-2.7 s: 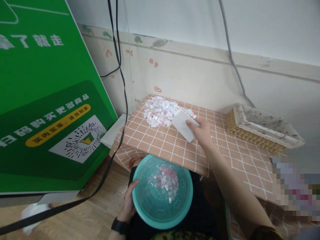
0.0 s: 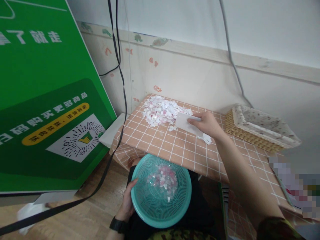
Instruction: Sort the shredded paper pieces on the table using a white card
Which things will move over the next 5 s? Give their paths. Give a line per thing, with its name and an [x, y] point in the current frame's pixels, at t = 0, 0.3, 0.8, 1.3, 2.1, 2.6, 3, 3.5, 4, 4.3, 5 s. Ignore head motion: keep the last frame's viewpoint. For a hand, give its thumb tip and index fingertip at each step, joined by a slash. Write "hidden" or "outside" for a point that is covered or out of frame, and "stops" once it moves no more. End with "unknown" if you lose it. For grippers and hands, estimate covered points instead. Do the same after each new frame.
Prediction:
white card: [189, 125] [189, 128] [182, 127] [177, 123] [187, 125] [185, 126] [187, 128] [167, 141] [184, 137] [199, 135] [187, 130]
small clump of white paper scraps: [173, 128] [173, 128] [173, 128] [173, 128] [173, 128] [173, 128] [173, 128] [173, 133] [184, 132] hidden hidden
right hand: [190, 120]/[190, 122] [191, 124]/[189, 126] [187, 127]/[184, 130] [182, 125]/[179, 126] [192, 126]/[189, 127] [188, 122]/[187, 125] [190, 125]/[187, 127] [172, 153]/[166, 144] [188, 146]/[185, 137] [201, 137]/[199, 133] [190, 136]/[190, 133]

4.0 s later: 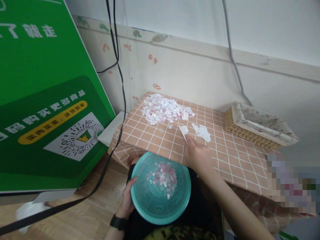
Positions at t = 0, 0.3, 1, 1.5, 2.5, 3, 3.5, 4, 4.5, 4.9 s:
white card: [184, 135] [199, 132] [187, 128] [190, 130] [181, 130] [182, 131] [178, 132] [175, 133] [173, 128] [179, 124]
teal plastic colander: [161, 188] [161, 188] [158, 185] [161, 182] stops
right hand: [188, 144]/[185, 135] [200, 135]/[199, 131] [190, 134]/[189, 131] [193, 135]/[192, 133] [185, 135]/[189, 141] [184, 133]/[189, 135] unknown

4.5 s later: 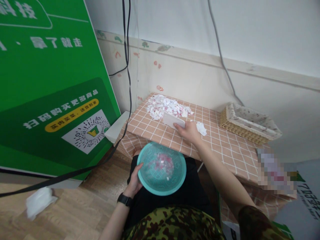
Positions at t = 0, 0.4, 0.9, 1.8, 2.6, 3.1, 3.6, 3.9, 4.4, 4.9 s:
white card: [174, 121] [178, 118] [173, 118] [179, 119] [172, 135] [193, 126] [186, 130] [187, 125] [186, 125] [185, 123]
right hand: [176, 124]/[181, 131] [180, 121]/[185, 124] [178, 120]/[182, 123] [184, 121]/[188, 122] [179, 143]/[174, 134] [194, 133]/[193, 130] [190, 137]/[187, 131] [189, 130]/[189, 130] [189, 129]/[189, 131] [187, 127]/[188, 131]

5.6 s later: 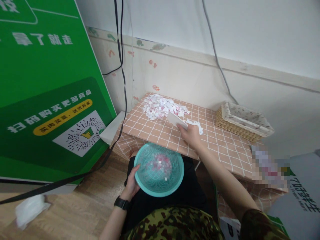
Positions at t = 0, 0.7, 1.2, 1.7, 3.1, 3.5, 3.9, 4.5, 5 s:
white card: [177, 121] [183, 124] [177, 125] [170, 120] [157, 131] [154, 151] [172, 134] [192, 114] [173, 125]
teal plastic colander: [159, 169] [159, 170] [159, 170] [159, 170] [156, 168] [156, 168] [155, 169] [166, 178] [165, 173]
left hand: [140, 166]/[145, 164] [141, 166]/[145, 164] [141, 166]/[144, 164] [141, 166]/[145, 164] [136, 167]/[142, 161] [137, 170]/[142, 163] [136, 174]/[141, 163] [147, 177]/[150, 175] [150, 169]/[152, 167]
right hand: [179, 125]/[181, 130] [187, 132]/[186, 131] [179, 129]/[181, 133] [173, 124]/[177, 130] [161, 134]/[159, 135] [159, 153]/[157, 154] [175, 139]/[176, 138] [193, 116]/[192, 115] [181, 133]/[176, 123]

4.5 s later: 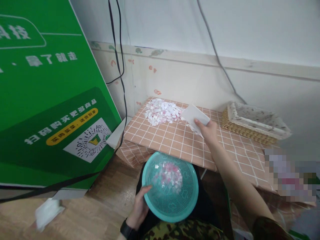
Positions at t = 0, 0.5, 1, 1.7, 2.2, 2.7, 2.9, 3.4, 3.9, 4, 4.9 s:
white card: [195, 118] [175, 130] [207, 124] [192, 123] [203, 141] [209, 121] [212, 126] [198, 119] [202, 114] [200, 112] [196, 117]
teal plastic colander: [170, 187] [169, 181] [171, 183] [176, 185] [176, 186] [182, 190] [187, 193] [181, 189] [174, 185] [174, 184] [173, 182]
left hand: [150, 185]/[153, 183] [153, 177]/[155, 174] [155, 178]/[157, 174] [159, 178]/[162, 176] [159, 178]/[161, 176] [163, 180]/[166, 179] [165, 181]/[170, 180] [162, 180]/[166, 180] [156, 175]/[161, 176] [155, 175]/[160, 174] [154, 171]/[158, 171]
right hand: [195, 120]/[195, 119] [184, 138]/[178, 128] [208, 131]/[207, 128] [196, 130]/[193, 122] [211, 146]/[204, 138] [213, 125]/[210, 124] [214, 129]/[211, 132] [198, 124]/[200, 120] [201, 119]/[202, 119] [200, 115]/[200, 118] [197, 121]/[195, 120]

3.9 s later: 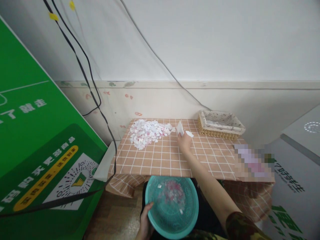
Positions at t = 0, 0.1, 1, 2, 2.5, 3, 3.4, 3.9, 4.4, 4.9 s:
white card: [181, 129] [179, 126] [176, 133] [180, 135] [183, 135] [182, 138] [182, 137] [183, 136] [179, 138] [177, 139]
teal plastic colander: [171, 205] [171, 204] [170, 202] [179, 206] [175, 201] stops

